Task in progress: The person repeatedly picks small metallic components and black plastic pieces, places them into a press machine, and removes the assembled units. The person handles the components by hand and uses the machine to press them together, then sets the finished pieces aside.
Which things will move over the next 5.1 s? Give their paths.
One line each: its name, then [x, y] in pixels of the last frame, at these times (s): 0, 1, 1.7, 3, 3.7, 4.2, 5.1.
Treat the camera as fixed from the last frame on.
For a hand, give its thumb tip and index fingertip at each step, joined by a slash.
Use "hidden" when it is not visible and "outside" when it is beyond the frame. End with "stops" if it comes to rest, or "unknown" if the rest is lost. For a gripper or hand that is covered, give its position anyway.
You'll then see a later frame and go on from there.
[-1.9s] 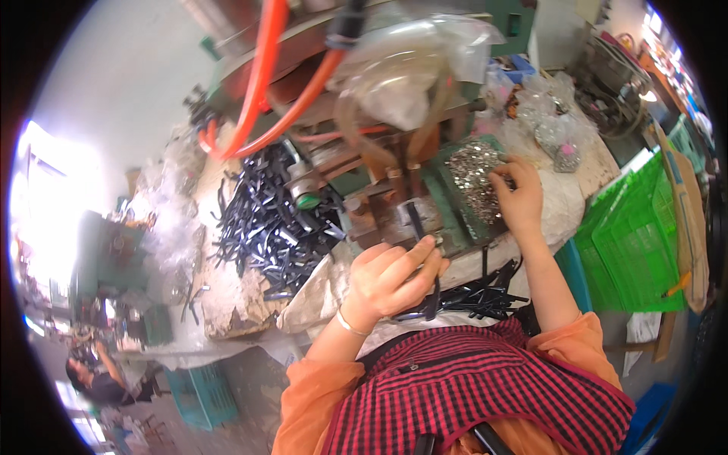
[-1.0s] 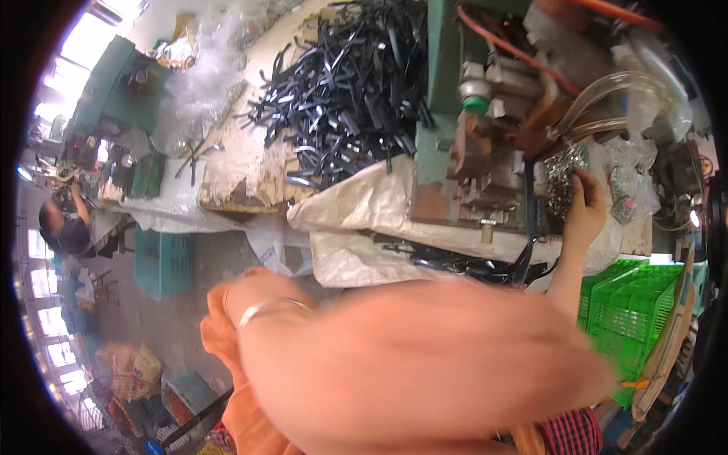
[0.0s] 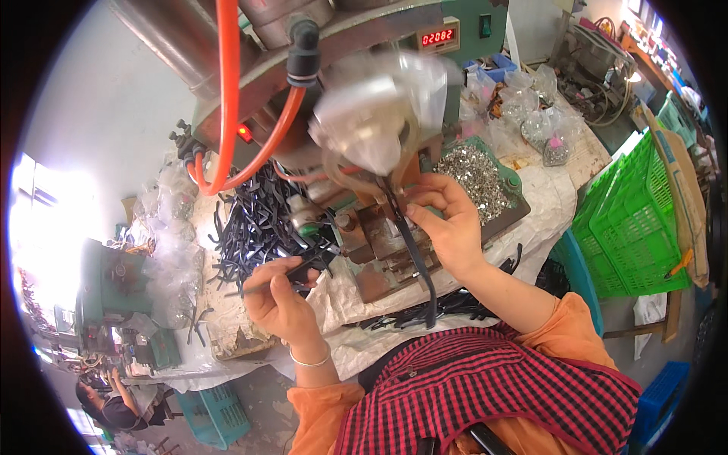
black plastic eyeglass temple: [291, 271] [411, 247] [436, 253] hidden hidden hidden hidden
black plastic eyeglass temple: hidden hidden hidden hidden [387, 238] [412, 253] [441, 250]
left hand: [276, 275]/[278, 267] [427, 262]/[426, 262] [271, 268]/[266, 255] [279, 280]/[274, 286] [394, 264]/[403, 260] [417, 252]/[419, 251] [287, 242]/[288, 229]
right hand: [408, 209]/[413, 184] [465, 194]/[468, 186] [476, 172]/[480, 169] [436, 198]/[426, 181] [433, 209]/[425, 172] [463, 190]/[466, 183] [489, 187]/[487, 179]

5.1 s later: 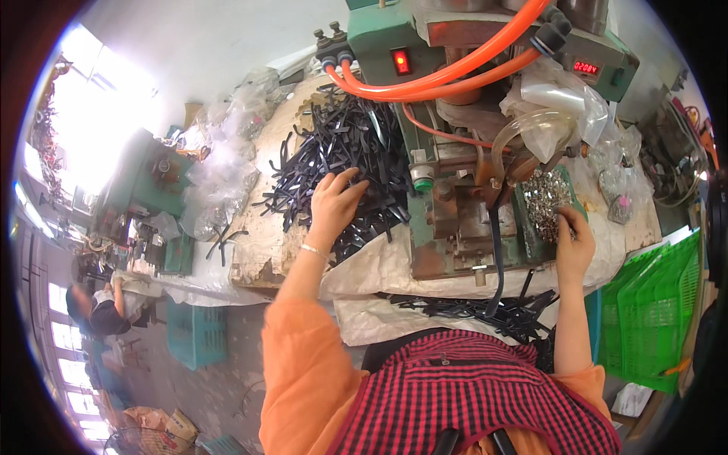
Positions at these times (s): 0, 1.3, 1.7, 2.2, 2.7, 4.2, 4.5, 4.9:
black plastic eyeglass temple: hidden hidden hidden hidden hidden [404, 214] [492, 257] [496, 261]
left hand: [356, 195]/[363, 182] [509, 260]/[497, 251] [506, 271]/[506, 267] [485, 345]/[501, 340] [356, 200]/[361, 188] [420, 214]/[417, 197] [487, 276]/[494, 269] [498, 269]/[501, 263]
right hand: [561, 217]/[562, 208] [559, 221]/[563, 199] [560, 215]/[565, 208] [545, 218]/[553, 212] [556, 208]/[557, 204] [489, 223]/[494, 181] [555, 234]/[561, 223] [538, 217]/[541, 212]

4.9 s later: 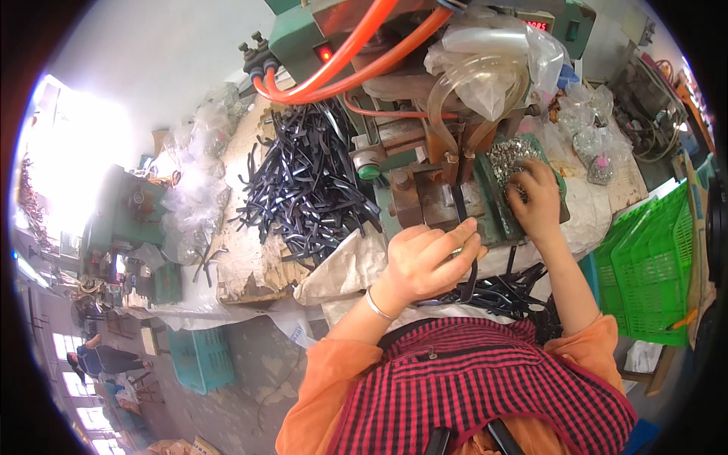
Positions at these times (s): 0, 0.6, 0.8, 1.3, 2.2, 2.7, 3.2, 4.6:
black plastic eyeglass temple: hidden hidden [335, 201] [322, 197] [446, 235] [459, 239] [451, 244] hidden
left hand: [474, 245]/[475, 239] [325, 203]/[317, 197] [349, 195]/[336, 198] [321, 191]/[323, 191] [459, 252]/[461, 246] [472, 257]/[471, 250] [330, 216]/[325, 205] [379, 203]/[368, 198]
right hand: [512, 185]/[514, 179] [517, 175]/[519, 169] [520, 176]/[519, 169] [487, 186]/[488, 172] [523, 195]/[527, 179] [533, 174]/[534, 171] [524, 176]/[523, 168] [464, 201]/[467, 168]

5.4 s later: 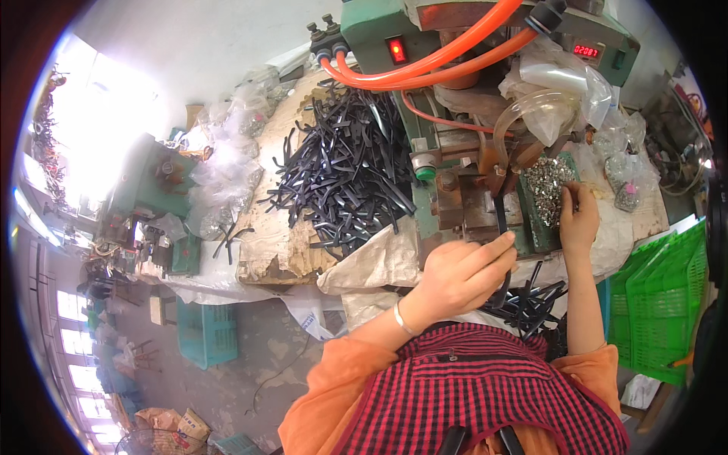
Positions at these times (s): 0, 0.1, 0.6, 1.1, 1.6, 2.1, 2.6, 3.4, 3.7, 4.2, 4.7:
black plastic eyeglass temple: hidden hidden hidden hidden [318, 179] [486, 256] [482, 251] [456, 228] [456, 228] hidden hidden
left hand: [504, 267]/[507, 258] [473, 279]/[479, 271] [342, 209]/[335, 214] [336, 195]/[326, 197] [325, 184]/[322, 179] [505, 278]/[516, 274] [509, 269]/[516, 264] [377, 206]/[378, 189] [384, 206]/[383, 188] [353, 185]/[350, 180] [401, 187]/[391, 177]
right hand: [568, 192]/[569, 186] [568, 195]/[568, 188] [564, 199]/[564, 191] [543, 202]/[540, 193] [501, 192]/[503, 164] [546, 206]/[552, 191] [574, 186]/[571, 186] [543, 184]/[546, 177] [567, 219]/[569, 210] [511, 198]/[517, 178] [494, 200]/[502, 165]

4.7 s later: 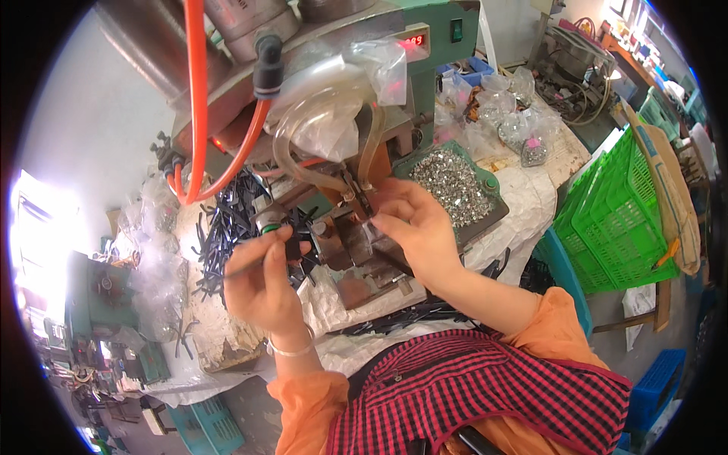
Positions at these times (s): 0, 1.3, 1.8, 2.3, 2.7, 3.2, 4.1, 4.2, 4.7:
black plastic eyeglass temple: [273, 249] [398, 270] [398, 270] [398, 270] hidden hidden hidden hidden hidden
black plastic eyeglass temple: hidden hidden hidden [269, 267] [271, 244] [391, 264] [400, 270] stops
left hand: [280, 249]/[268, 243] [273, 267]/[269, 265] [285, 284]/[278, 291] [266, 264]/[271, 266] [265, 245]/[256, 241] [405, 270]/[401, 270] [285, 257]/[286, 248] [285, 253]/[288, 243] [258, 243]/[259, 244]
right hand: [379, 222]/[378, 185] [459, 189]/[458, 177] [491, 201]/[487, 194] [386, 219]/[380, 189] [374, 225]/[366, 186] [457, 193]/[459, 186] [451, 173]/[449, 165] [450, 181]/[449, 173] [422, 207]/[421, 195]

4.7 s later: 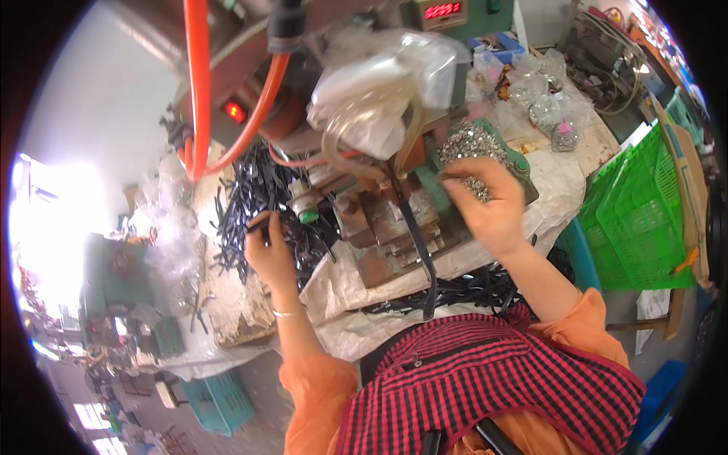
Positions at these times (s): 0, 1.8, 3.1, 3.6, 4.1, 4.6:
black plastic eyeglass temple: [260, 225] [426, 250] [426, 250] hidden hidden hidden
black plastic eyeglass temple: hidden hidden [274, 249] [409, 244] [290, 240] [418, 244]
left hand: [275, 218]/[277, 219] [325, 280]/[325, 274] [262, 239]/[268, 231] [418, 249]/[418, 246] [285, 241]/[291, 237] [433, 249]/[431, 245]
right hand: [451, 185]/[450, 172] [487, 164]/[489, 159] [408, 193]/[403, 159] [488, 179]/[490, 166] [396, 221]/[399, 210] [487, 156]/[489, 150]

